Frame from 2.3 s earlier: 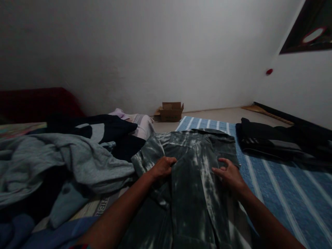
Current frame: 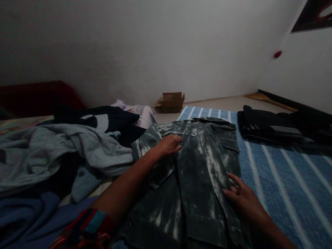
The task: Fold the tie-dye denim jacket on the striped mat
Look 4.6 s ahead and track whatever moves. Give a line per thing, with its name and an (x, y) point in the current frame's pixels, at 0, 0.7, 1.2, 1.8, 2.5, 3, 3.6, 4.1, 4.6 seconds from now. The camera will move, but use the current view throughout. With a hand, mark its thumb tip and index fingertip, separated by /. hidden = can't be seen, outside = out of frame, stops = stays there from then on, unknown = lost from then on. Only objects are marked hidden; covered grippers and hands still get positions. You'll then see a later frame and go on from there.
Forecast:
tie-dye denim jacket: (190, 177) (188, 167) (187, 164) (188, 168) (188, 173) (189, 174) (189, 178) (187, 178) (187, 175)
left hand: (179, 148)/(181, 148) (205, 170)/(199, 153) (207, 166)/(200, 148) unknown
right hand: (222, 188)/(223, 175) (220, 192)/(219, 177) (204, 145)/(201, 142) (195, 139)/(200, 131) (198, 150)/(201, 140) (218, 144)/(220, 138) (196, 178)/(193, 166) (201, 177)/(199, 171) (221, 170)/(224, 164)

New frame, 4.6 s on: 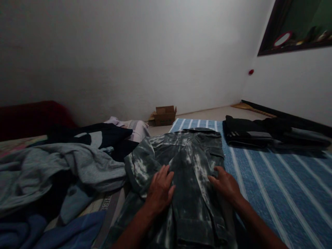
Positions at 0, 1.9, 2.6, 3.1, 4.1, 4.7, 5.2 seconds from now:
left hand: (170, 186)/(174, 174) (183, 190)/(187, 180) (159, 192)/(161, 172) (114, 153)/(118, 150) (173, 183)/(179, 174) (173, 181)/(178, 178) (203, 214)/(203, 206)
right hand: (210, 175)/(213, 170) (195, 172)/(190, 172) (208, 185)/(205, 190) (209, 187)/(207, 192) (209, 186)/(206, 188) (220, 183)/(218, 180) (214, 187)/(218, 197)

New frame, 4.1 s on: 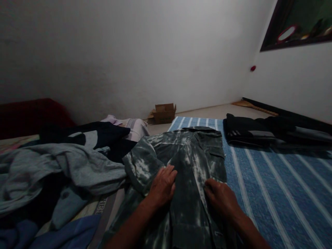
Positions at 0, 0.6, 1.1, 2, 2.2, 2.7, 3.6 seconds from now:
left hand: (171, 185)/(178, 175) (171, 183)/(177, 180) (202, 220)/(203, 210) outside/(216, 223) outside/(216, 226) outside/(216, 224) (187, 166)/(178, 156)
right hand: (208, 188)/(206, 190) (220, 185)/(218, 182) (214, 189)/(218, 200) (210, 194)/(219, 202) (211, 194)/(217, 203) (212, 193)/(215, 200) (214, 193)/(215, 201)

